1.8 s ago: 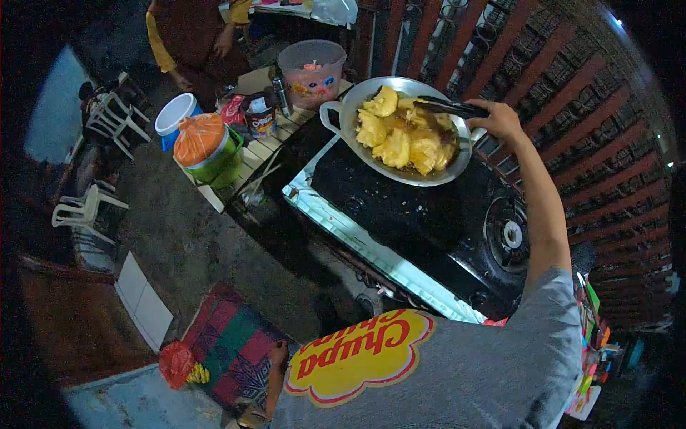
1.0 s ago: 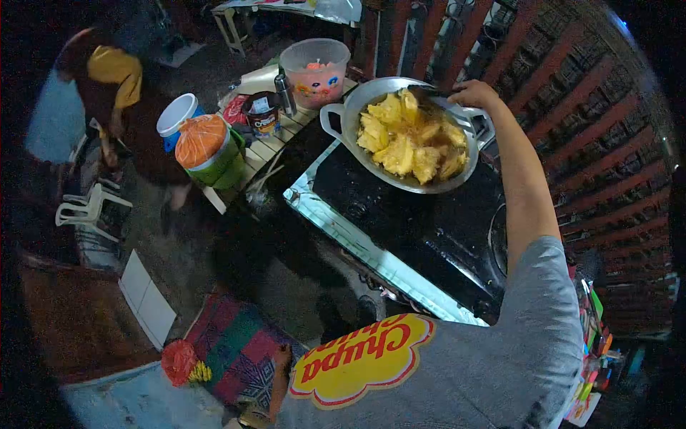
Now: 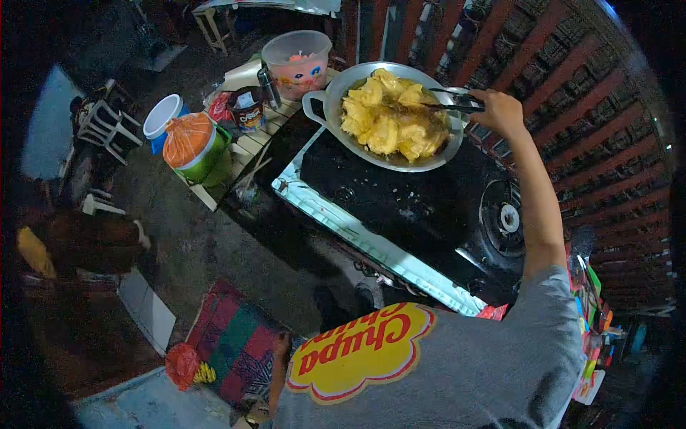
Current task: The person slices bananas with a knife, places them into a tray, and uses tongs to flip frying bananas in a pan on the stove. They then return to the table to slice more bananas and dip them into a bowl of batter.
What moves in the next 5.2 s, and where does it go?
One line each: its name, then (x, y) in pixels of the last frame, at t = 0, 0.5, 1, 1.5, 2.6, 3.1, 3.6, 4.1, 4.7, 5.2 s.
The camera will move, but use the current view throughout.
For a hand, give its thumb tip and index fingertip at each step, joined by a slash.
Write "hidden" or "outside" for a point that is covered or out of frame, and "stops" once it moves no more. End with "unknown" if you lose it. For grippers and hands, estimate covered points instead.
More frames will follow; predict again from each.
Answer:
black tongs: (454, 100) (435, 103) (444, 93) (449, 93) (443, 145) (449, 127) (456, 147) (452, 161) (415, 143) (438, 129)
battered banana fritter: (381, 135) (381, 135) (381, 135) (381, 135) (381, 135) (381, 135) (381, 135) (381, 135) (381, 135) (392, 120)
left hand: (288, 332)/(288, 333) (287, 328)/(284, 329) (285, 331)/(284, 331) (289, 330)/(287, 331) (284, 317)/(281, 316) (283, 317)/(280, 316) (279, 318)/(278, 318) (282, 314)/(278, 315) (282, 319)/(279, 319) (280, 320)/(277, 319)
right hand: (474, 119)/(471, 94) (448, 121)/(446, 95) (459, 107)/(464, 90) (462, 100)/(469, 86) (477, 163)/(463, 134) (481, 143)/(474, 119) (483, 167)/(481, 141) (481, 181)/(468, 153) (443, 162)/(434, 135) (458, 149)/(466, 132)

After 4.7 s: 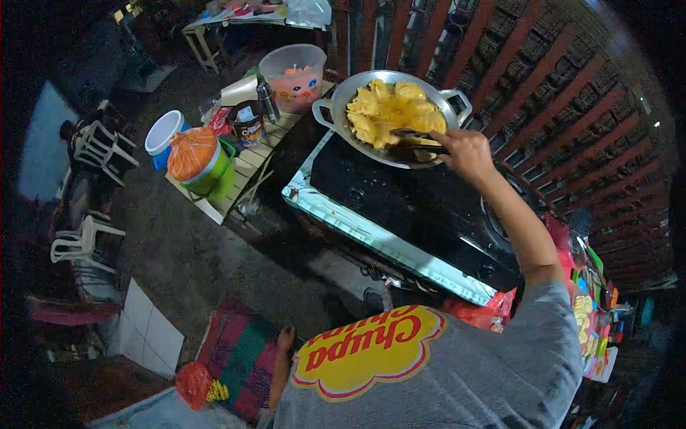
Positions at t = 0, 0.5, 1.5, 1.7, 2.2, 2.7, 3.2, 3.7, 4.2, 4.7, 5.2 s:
black tongs: (420, 140) (439, 128) (439, 151) (451, 153) (428, 139) (426, 123) (402, 104) (407, 95) (403, 95) (399, 92) (385, 90)
battered banana fritter: (364, 103) (364, 103) (364, 103) (364, 103) (364, 103) (364, 103) (364, 103) (367, 88) (365, 89) (361, 94) (357, 104)
battered banana fritter: (386, 135) (396, 122) (412, 133) (412, 133) hidden hidden hidden hidden hidden hidden hidden
right hand: (446, 156)/(437, 132) (459, 143)/(463, 128) (467, 174)/(461, 146) (470, 171)/(469, 141) (450, 158)/(455, 136) (442, 134)/(445, 116) (417, 118)/(418, 97) (423, 109)/(425, 97) (419, 111)/(425, 97) (412, 103)/(417, 91) (399, 102)/(404, 87)

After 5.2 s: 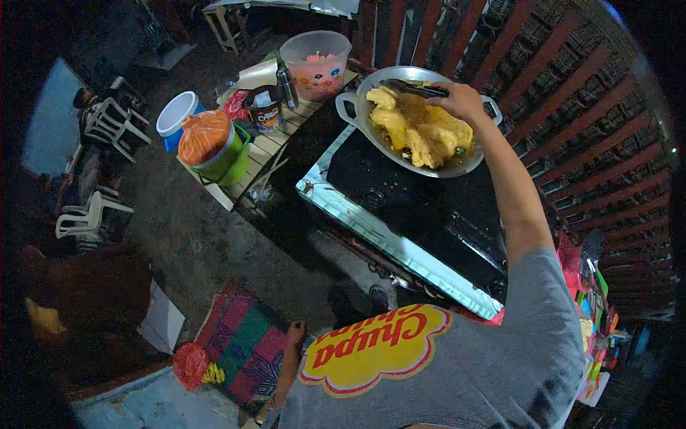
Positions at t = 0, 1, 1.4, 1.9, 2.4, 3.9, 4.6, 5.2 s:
black tongs: (416, 89) (469, 125) (467, 142) (452, 148) (463, 121) (572, 422) (596, 324) (589, 316)
left hand: (304, 322)/(302, 323) (306, 320)/(303, 320) (309, 320)/(306, 321) (313, 324)/(312, 326) (312, 323)/(310, 322) (526, 371)/(527, 366) (591, 353)/(590, 351) (596, 367)/(595, 365)
right hand: (430, 104)/(435, 88) (486, 144)/(490, 127) (489, 163)/(489, 140) (479, 164)/(479, 141) (479, 161)/(491, 138) outside/(569, 423) (596, 338)/(603, 333) (579, 373)/(578, 371)

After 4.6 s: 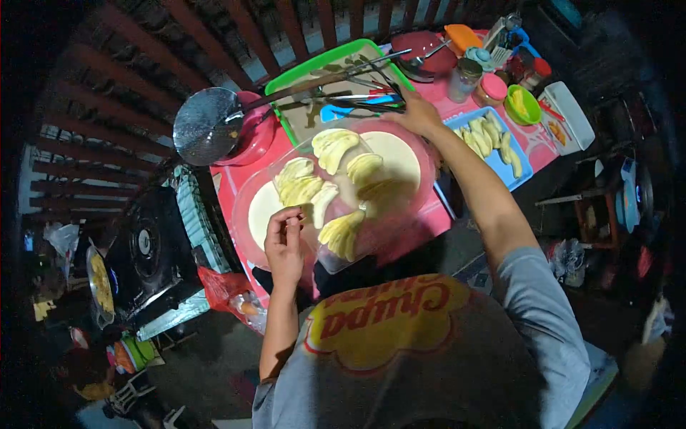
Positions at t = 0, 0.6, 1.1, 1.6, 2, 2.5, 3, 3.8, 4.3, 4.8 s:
kitchen knife: (450, 191) (450, 191) (449, 171) (517, 168) (556, 168) (465, 135) (386, 184) (377, 194) (370, 196) (370, 196)
peeled banana: hidden hidden (531, 128) (522, 158) (523, 143) (435, 144) (347, 181) (345, 192) (348, 203) (351, 205)
left hand: (293, 219)/(295, 213) (405, 177)/(402, 173) (476, 133)/(475, 133) (523, 168)/(524, 167) (526, 152)/(527, 146) (399, 128)/(409, 120) (312, 165)/(322, 155) (307, 173)/(318, 162) (315, 180)/(332, 172) (319, 185)/(330, 177)
right hand: (385, 118)/(403, 89) (463, 166)/(465, 162) (485, 186)/(484, 185) (555, 185)/(553, 184) (554, 179)/(550, 178) (489, 140)/(482, 147) (407, 192)/(401, 185) (392, 214)/(386, 202) (387, 217)/(381, 204) (385, 212)/(378, 199)

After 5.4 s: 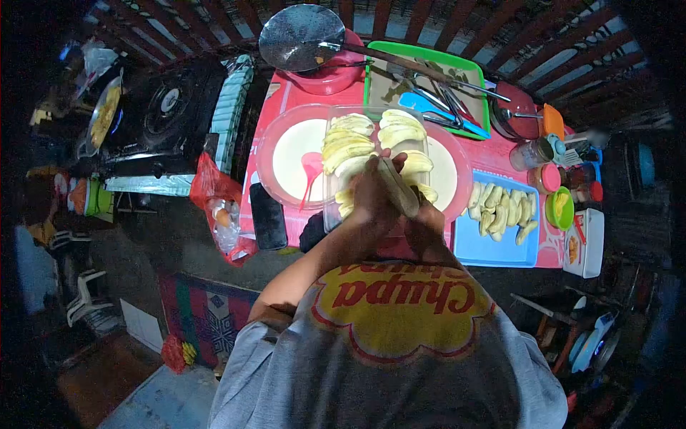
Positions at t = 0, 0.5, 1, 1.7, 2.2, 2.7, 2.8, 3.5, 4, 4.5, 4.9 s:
peeled banana: (398, 187) (371, 162) (371, 162) (377, 173) (384, 182) (390, 184) (393, 185) (387, 178) (371, 168) stops
left hand: (374, 157)/(389, 149) (342, 139)/(361, 129) (338, 132)/(359, 124) (347, 144)/(367, 136) (355, 153)/(372, 145) (364, 157)/(379, 150) (367, 157)/(381, 151) (357, 150)/(375, 146) (334, 141)/(356, 131) stops
right hand: (405, 208)/(407, 188) (421, 212)/(422, 201) (416, 218)/(409, 201) (412, 221)/(406, 204) (411, 214)/(407, 203) (415, 209)/(408, 193) (409, 208)/(403, 188) (405, 202)/(401, 182) (416, 218)/(411, 203) (410, 219)/(408, 207) (406, 216)/(405, 206)

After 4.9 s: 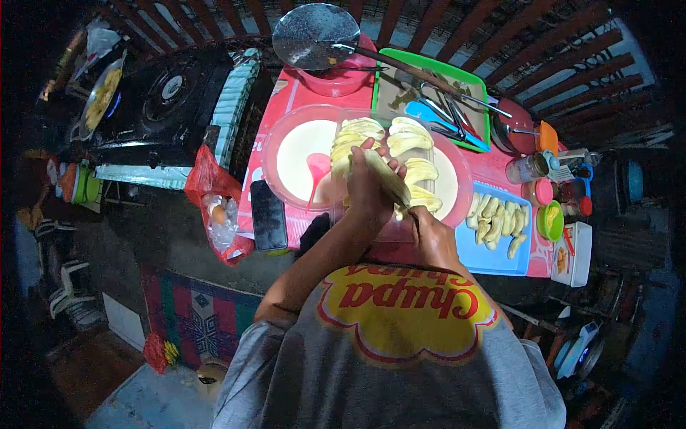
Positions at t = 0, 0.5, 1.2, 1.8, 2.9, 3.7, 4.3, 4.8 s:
kitchen knife: (405, 207) (402, 205) (396, 199) (401, 193) (442, 205) (448, 203) (439, 205) (443, 208)
peeled banana: (387, 178) (390, 184) (390, 185) (397, 188) (402, 189) (411, 208) (401, 200) (404, 205)
left hand: (356, 145)/(373, 140) (362, 152)/(377, 148) (368, 156)/(379, 153) (371, 157)/(382, 154) (412, 182)/(415, 167) (401, 203)/(395, 187) (384, 192)/(387, 178) (385, 199)/(387, 182)
right hand: (416, 222)/(416, 212) (415, 222)/(413, 212) (413, 215)/(410, 198) (412, 210)/(407, 191) (428, 200)/(425, 177) (424, 214)/(424, 208) (418, 208)/(417, 202) (423, 213)/(420, 207)

